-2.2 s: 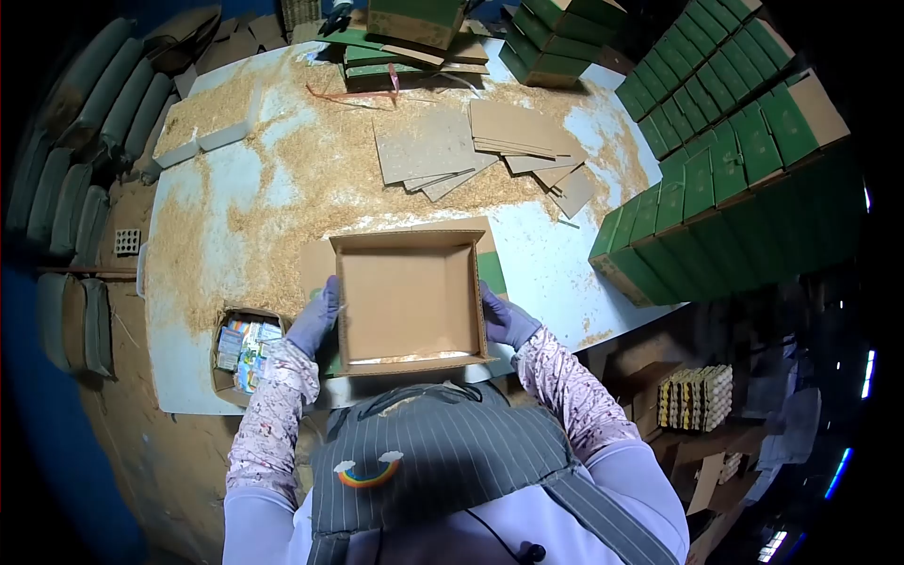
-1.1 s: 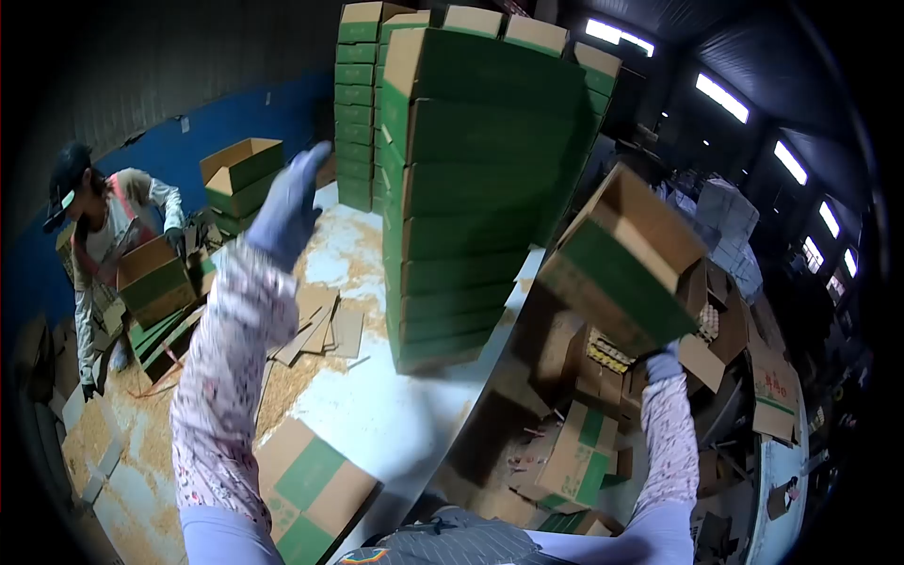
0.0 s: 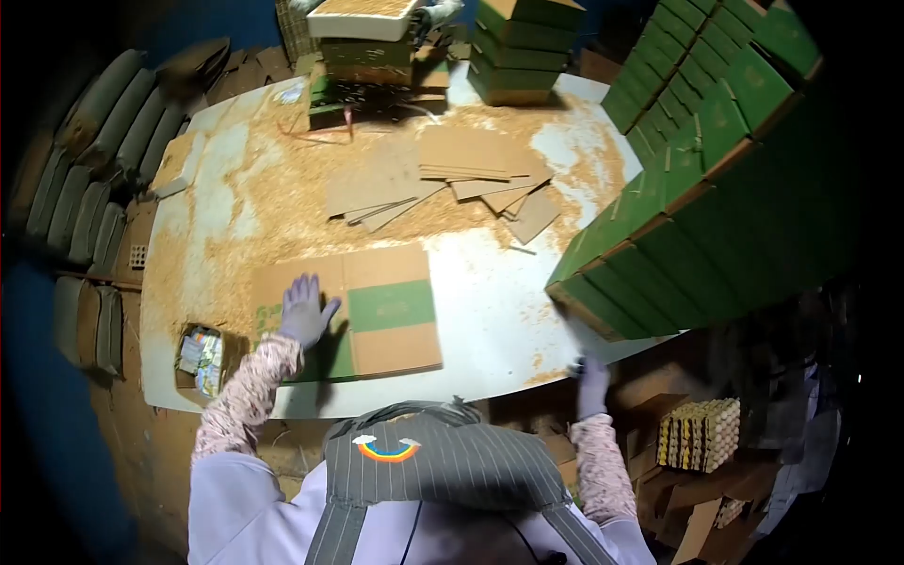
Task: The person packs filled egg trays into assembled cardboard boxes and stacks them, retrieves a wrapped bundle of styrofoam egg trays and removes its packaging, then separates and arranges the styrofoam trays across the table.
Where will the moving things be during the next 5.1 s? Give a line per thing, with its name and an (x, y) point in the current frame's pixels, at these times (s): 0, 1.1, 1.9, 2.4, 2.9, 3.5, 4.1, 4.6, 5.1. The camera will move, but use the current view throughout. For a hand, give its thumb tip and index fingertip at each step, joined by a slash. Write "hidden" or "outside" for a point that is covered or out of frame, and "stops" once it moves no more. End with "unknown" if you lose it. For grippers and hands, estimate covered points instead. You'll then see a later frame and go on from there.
green and brown cardboard box: (349, 311) (271, 314) (311, 318) (339, 307) (348, 312) (372, 321) (339, 309) (342, 318) (326, 303)
filled styrofoam egg tray: (177, 164) (177, 164) (177, 164) (177, 164) (173, 163) (198, 234) (176, 236) (217, 223) (288, 314)
left hand: (345, 303)/(321, 272) (228, 281)/(232, 262) (265, 308)/(258, 261) (258, 264)/(260, 275) (188, 175)/(183, 177) (173, 253)/(177, 262) (144, 243)/(138, 243) (154, 238)/(175, 228) (228, 293)/(232, 275)
right hand: (591, 352)/(587, 348) (363, 301)/(356, 286) (371, 296)/(396, 259) (379, 234)/(385, 246) (360, 235)/(374, 247) (396, 241)/(400, 259) (366, 242)/(368, 249) (369, 233)/(369, 234) (353, 254)/(354, 255)

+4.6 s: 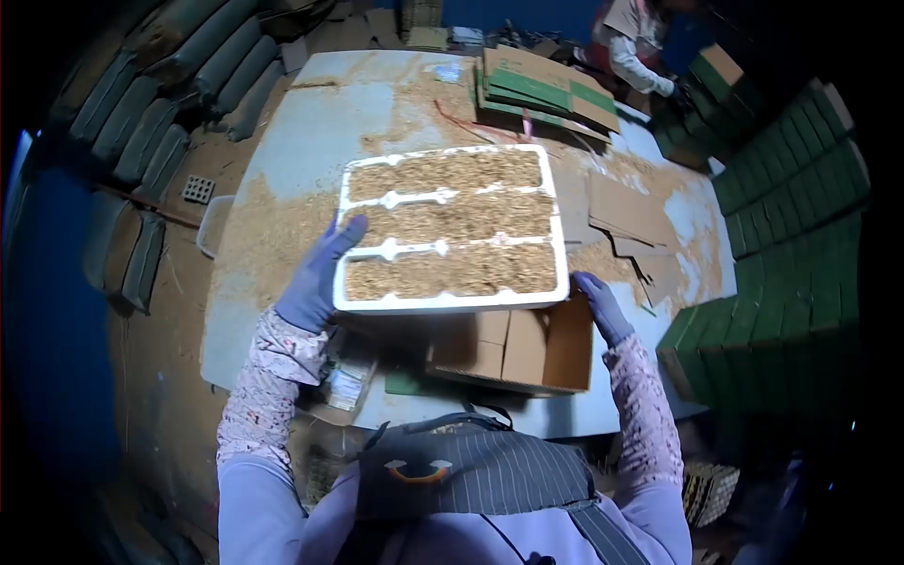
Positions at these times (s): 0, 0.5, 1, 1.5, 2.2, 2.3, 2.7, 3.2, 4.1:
green and brown cardboard box: (508, 346) (508, 334) (495, 345) (489, 342) (489, 342) (489, 342) (489, 342) (479, 338) hidden
filled styrofoam egg tray: (451, 229) (499, 349) (484, 350) (484, 350) hidden hidden hidden hidden hidden
cardboard divider sheet: (571, 198) (571, 198) (571, 198) (623, 203) (495, 322) (496, 342) (498, 352) (457, 337) hidden
left hand: (356, 223)/(373, 211) (468, 328)/(447, 296) (453, 338)/(453, 307) (340, 365)/(320, 362) (421, 359)/(416, 345) (413, 342)/(413, 328) (433, 334)/(443, 308) (455, 338)/(430, 309) unknown
right hand: (582, 281)/(571, 277) (567, 299)/(556, 296) (537, 220)/(577, 201) (645, 227)/(646, 222) (537, 379)/(529, 367) (509, 397)/(501, 389) (577, 361)/(577, 339) (533, 362)/(548, 342) unknown

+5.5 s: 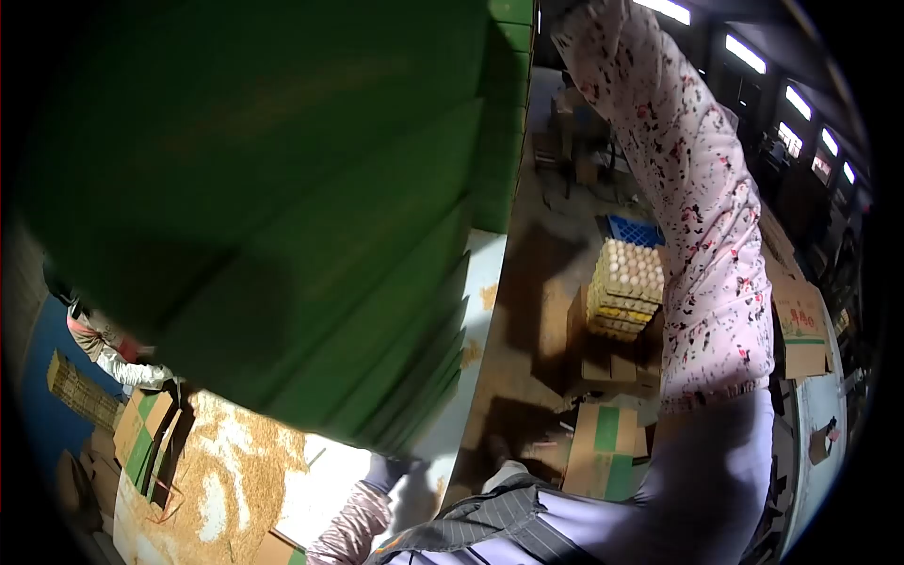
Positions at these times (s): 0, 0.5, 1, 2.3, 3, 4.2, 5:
green and brown cardboard box: hidden (553, 65) (505, 42) hidden hidden hidden hidden
stack of green boxes: (290, 212) (518, 142) (483, 105) (439, 288) stops
pile of flattened cardboard boxes: (280, 552) (280, 552) hidden hidden outside (359, 317) hidden
left hand: (408, 455)/(404, 436) (489, 363)/(478, 360) (492, 297)/(483, 290) (491, 37)/(492, 11) outside outside unknown
right hand: (718, 434)/(699, 424) (688, 155)/(665, 155) (568, 20)/(550, 26) (537, 86)/(538, 81) (344, 516)/(339, 507) (383, 394)/(389, 372) unknown

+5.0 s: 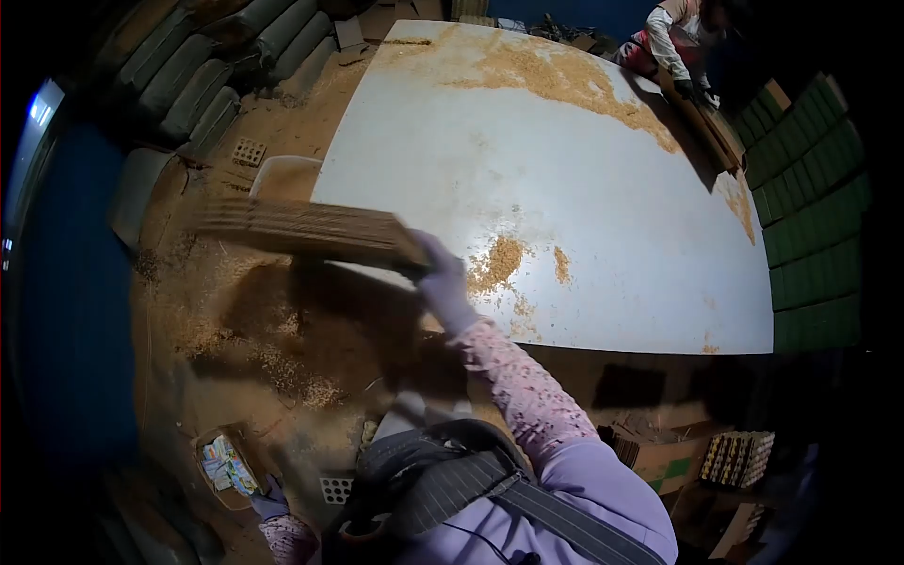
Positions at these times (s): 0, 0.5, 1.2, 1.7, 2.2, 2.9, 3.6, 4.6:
small carton of leaflets: (233, 466) (266, 487) (255, 355) (464, 395) (650, 452) (654, 481) hidden hidden
pile of flattened cardboard boxes: (311, 233) (514, 253) (504, 323) (646, 487) (634, 471) (634, 471) (634, 471) hidden
left hand: (273, 477)/(266, 476) (268, 462)/(270, 464) (279, 385)/(270, 379) (454, 425)/(447, 414) (640, 443)/(637, 442) (662, 426)/(659, 420) (741, 416)/(733, 415) (781, 374)/(776, 369)
right hand: (418, 266)/(416, 235) (499, 379)/(514, 358) (557, 439)/(569, 425) (635, 508)/(635, 503) (612, 487)/(609, 484) (636, 462)/(627, 461) (725, 431)/(718, 435) (768, 413)/(764, 415)

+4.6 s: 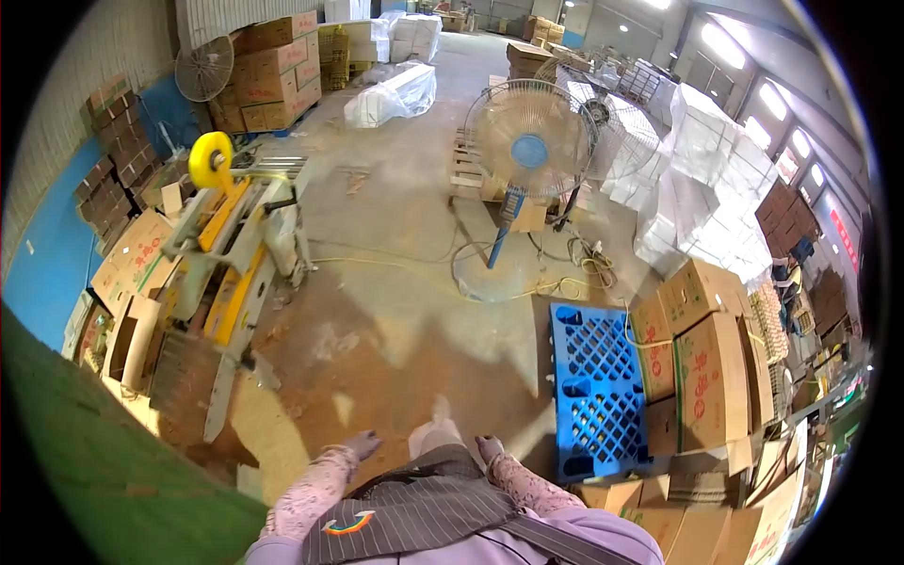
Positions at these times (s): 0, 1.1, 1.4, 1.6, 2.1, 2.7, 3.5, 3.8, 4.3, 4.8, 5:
large clear plastic bag: (394, 96) (394, 96) (394, 96) (394, 96) (394, 96) (386, 97) (382, 103) (384, 105) (384, 103) (385, 89) (380, 82)
left hand: (379, 442)/(371, 435) (361, 129)/(359, 133) (337, 140)/(334, 147) (349, 120)/(347, 126) (363, 73)/(361, 77) (380, 81)/(378, 81) (361, 93)/(361, 94) (370, 102)/(371, 105) (368, 101)/(363, 106) (365, 87)/(362, 90) (374, 76)/(374, 77)
right hand: (473, 437)/(477, 438) (429, 174)/(436, 180) (416, 137)/(421, 143) (402, 109)/(403, 114) (411, 107)/(412, 111) (390, 88)/(394, 88) (375, 95)/(373, 96) (370, 91)/(365, 90) (376, 94)/(375, 95) (381, 66)/(379, 68) (375, 63)/(374, 64)

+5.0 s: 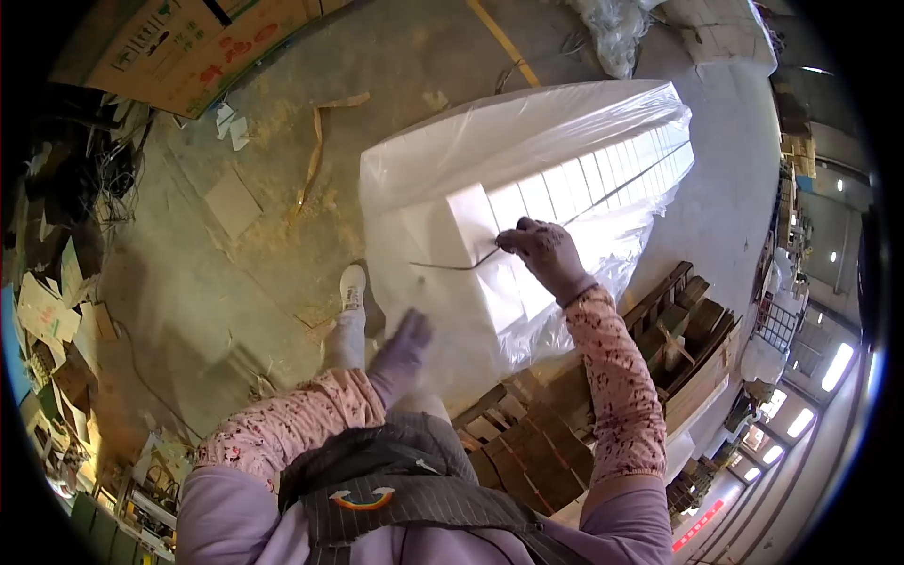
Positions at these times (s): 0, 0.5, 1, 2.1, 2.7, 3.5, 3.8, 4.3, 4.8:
bundle of white styrofoam trays: (530, 212) (531, 191) (642, 185) (156, 425) outside outside outside outside outside
large clear plastic bag: (501, 205) (437, 211) (358, 217) outside outside outside hidden hidden hidden
left hand: (408, 351)/(414, 327) (394, 341)/(392, 319) (310, 212)/(325, 202) unknown
right hand: (509, 248)/(505, 245) (603, 221)/(592, 213) unknown

